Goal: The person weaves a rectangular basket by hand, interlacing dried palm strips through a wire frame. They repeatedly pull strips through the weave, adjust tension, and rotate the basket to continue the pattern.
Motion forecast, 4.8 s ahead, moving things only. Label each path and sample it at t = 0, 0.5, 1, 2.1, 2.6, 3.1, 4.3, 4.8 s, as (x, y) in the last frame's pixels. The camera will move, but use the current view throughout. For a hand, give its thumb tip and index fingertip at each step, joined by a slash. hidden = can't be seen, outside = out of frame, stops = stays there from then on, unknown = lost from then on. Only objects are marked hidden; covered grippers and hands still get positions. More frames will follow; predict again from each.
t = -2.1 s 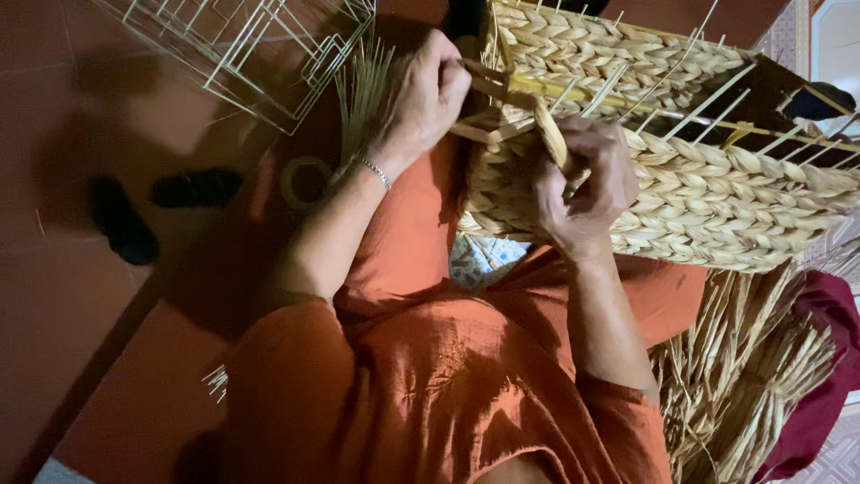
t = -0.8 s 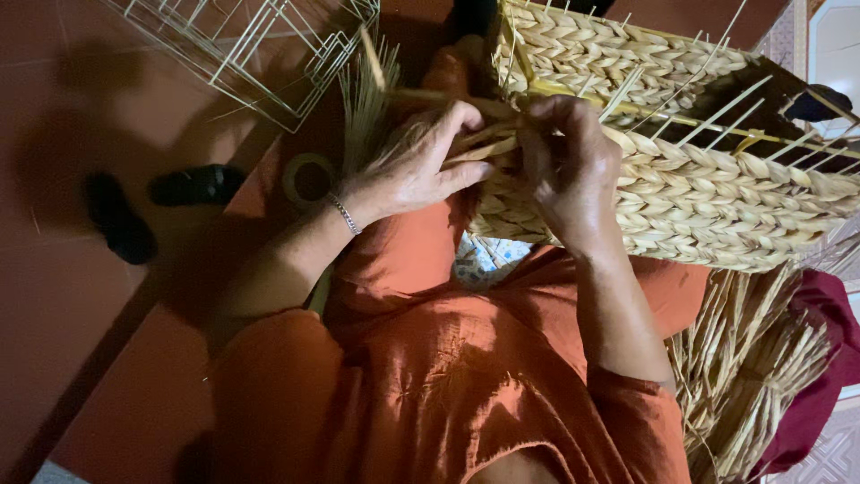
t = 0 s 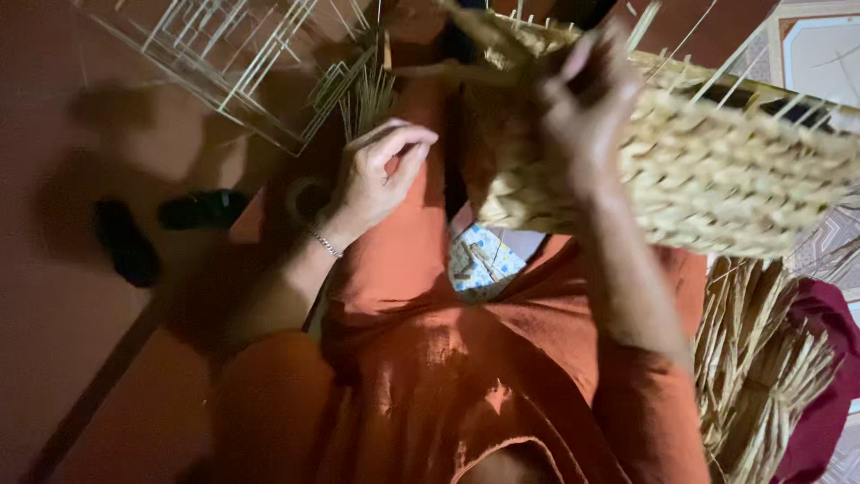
woven rectangular basket: (652, 141) (543, 97) (495, 103) (494, 102) (471, 101) (485, 104) (475, 110) (529, 118)
broad dried palm strip: hidden hidden hidden hidden hidden hidden (681, 262) (649, 204)
bent dried palm strip: hidden hidden hidden (535, 176) (544, 203) (620, 249) stops
left hand: (420, 140)/(423, 127) (381, 51)/outside (402, 125)/(365, 70) (482, 140)/(483, 125) (571, 131)/(566, 123) (536, 138)/(536, 108) (493, 131)/(494, 133) (619, 211)/(631, 178)

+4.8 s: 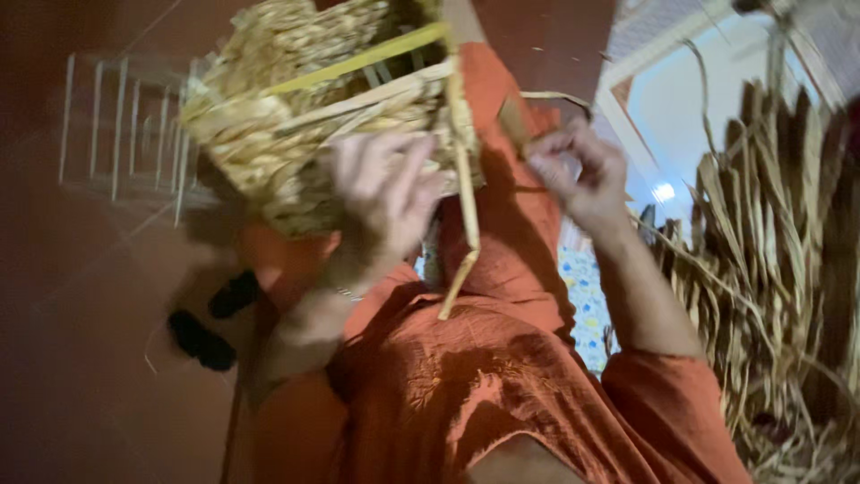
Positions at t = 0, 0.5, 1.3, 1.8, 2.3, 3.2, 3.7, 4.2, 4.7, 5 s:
woven rectangular basket: (329, 108) (357, 76) (338, 58) (342, 58) (339, 41) (358, 33) (354, 26) (356, 28) (351, 30) (348, 25)
broad dried palm strip: (517, 128) (234, 211) (250, 61) (287, 103) (262, 113) (267, 12) stops
bent dried palm strip: (469, 208) (469, 208) (469, 208) (453, 175) (407, 35) (419, 8) outside hidden hidden hidden
left hand: (445, 166)/(426, 127) (34, 172)/(84, 166) (445, 39)/(433, 32) (468, 137)/(459, 79) (394, 18)/outside (410, 9)/outside outside (374, 11)/outside (368, 7)/(349, 38) (342, 33)/(350, 23)
right hand: (534, 160)/(537, 155) (515, 44)/(509, 27) (470, 51)/(473, 39) (452, 8)/outside (440, 66)/(432, 9) (425, 46)/outside (444, 2)/outside (443, 25)/outside (415, 2)/outside (402, 16)/outside

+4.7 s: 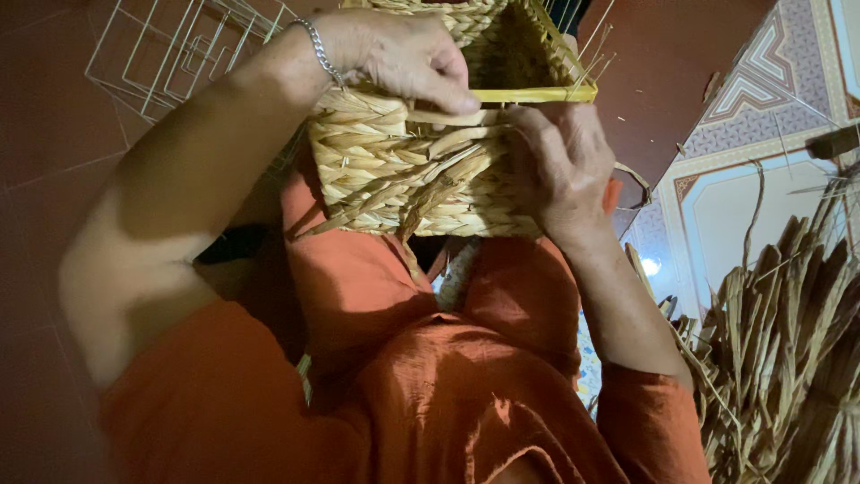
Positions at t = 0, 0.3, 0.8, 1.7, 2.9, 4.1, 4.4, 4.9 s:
woven rectangular basket: (443, 114) (442, 112) (444, 117) (436, 121) (439, 122) (433, 135) stops
broad dried palm strip: (410, 179) (410, 179) (372, 154) (311, 114) (321, 280) stops
left hand: (469, 110)/(439, 121) (439, 126)/(445, 109) (450, 189)/(458, 135) (454, 98)/(452, 95) (460, 120)/(485, 124) (503, 141)/(526, 104) (500, 147)/(533, 101) (503, 130)/(526, 105)
right hand: (515, 132)/(518, 107) (502, 145)/(474, 93) (500, 129)/(505, 113) (533, 126)/(548, 107) (543, 195)/(531, 195) (532, 166)/(532, 146) (527, 157)/(535, 141) (518, 180)/(536, 138)

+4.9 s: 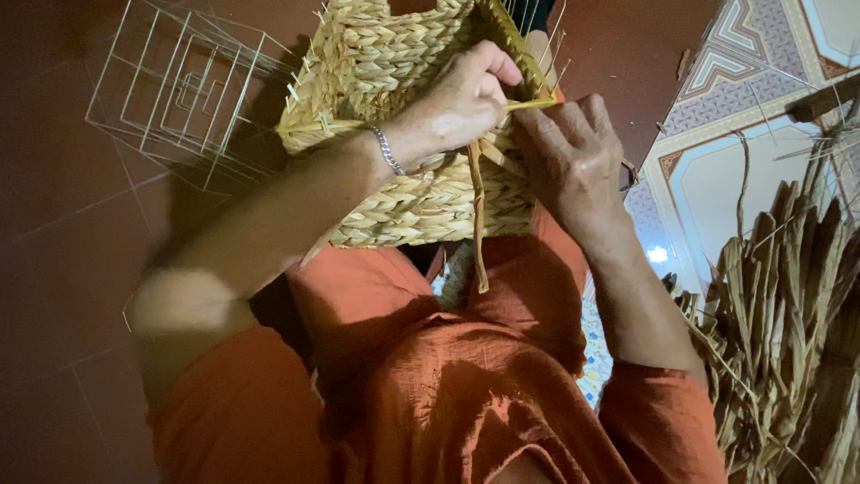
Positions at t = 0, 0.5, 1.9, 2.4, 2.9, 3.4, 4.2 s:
left hand: (489, 108)/(510, 81) (498, 103)/(528, 54) (486, 102)/(485, 106) (490, 104)/(480, 103) (487, 106)/(478, 109) (485, 108)/(473, 108) (464, 129)/(477, 124)
right hand: (509, 152)/(520, 105) (499, 146)/(506, 115) (515, 130)/(525, 115) (529, 142)/(530, 116) (583, 197)/(572, 168) (597, 176)/(599, 180) (530, 142)/(559, 147)

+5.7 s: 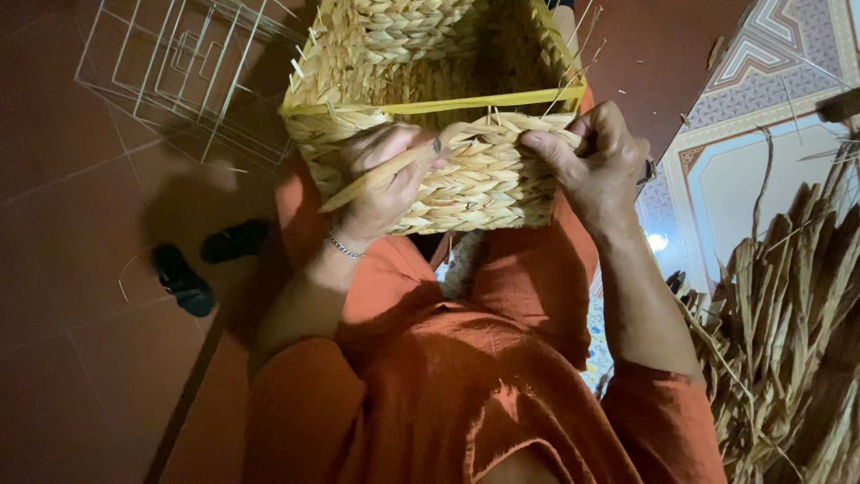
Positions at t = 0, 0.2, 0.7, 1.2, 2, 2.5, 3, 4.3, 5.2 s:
woven rectangular basket: (433, 110) (433, 107) (435, 107) (433, 108) (438, 110) (435, 105) (440, 108) (450, 105) (453, 107)
left hand: (434, 149)/(435, 148) (438, 144)/(438, 146) (487, 155)/(501, 118) (524, 114)/(528, 111) (524, 138)/(543, 118) (515, 124)/(510, 124) (531, 104)/(530, 83) (556, 88)/(547, 91) (552, 97)/(533, 106)
right hand: (533, 136)/(576, 147) (536, 134)/(579, 144) (549, 127)/(580, 142) (529, 154)/(549, 148) (575, 135)/(574, 128) (555, 115)/(586, 121) (576, 132)/(611, 138) (566, 155)/(611, 139) (599, 154)/(623, 174)

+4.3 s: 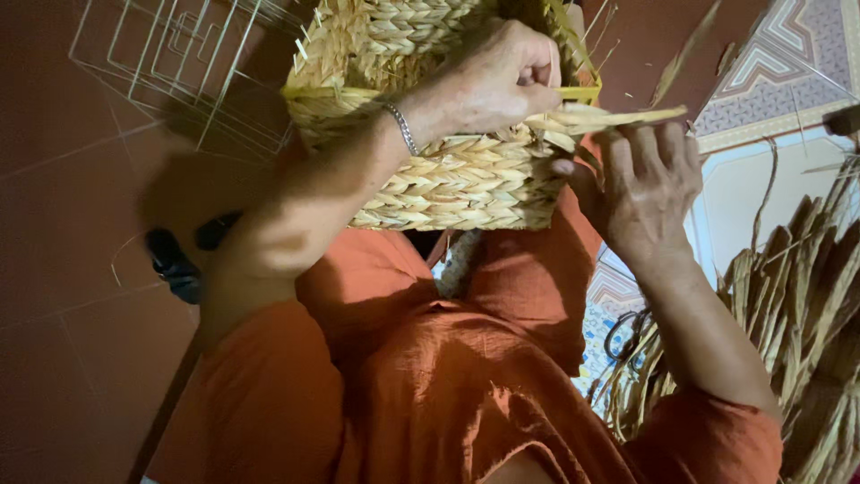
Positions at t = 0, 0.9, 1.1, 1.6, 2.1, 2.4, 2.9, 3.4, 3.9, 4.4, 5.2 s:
woven rectangular basket: (443, 108) (445, 110) (430, 112) (421, 169) (413, 178) (414, 177) (453, 148) (447, 128) (430, 120) (431, 121) (436, 109)
long dried palm strip: hidden hidden hidden (658, 389) (654, 395) (694, 423) (749, 269) (772, 174) (739, 221) (713, 173) (736, 166)
left hand: (552, 95)/(544, 98) (547, 105)/(527, 113) (524, 114)/(513, 123) (446, 150)/(454, 140) (427, 152)/(426, 142) (448, 144)/(444, 130) (500, 173)/(511, 165) (518, 181)/(514, 173) (523, 112)/(536, 91) (530, 126)/(522, 129) (542, 120)/(563, 90)
right hand: (559, 165)/(606, 151) (593, 165)/(617, 187) (575, 189)/(596, 211) (564, 306)/(555, 320) (617, 289)/(616, 292) (677, 313)/(674, 312) (593, 180)/(617, 186) (555, 151)/(585, 143) (597, 154)/(639, 156) (601, 222)/(598, 200) (565, 156)/(569, 141)

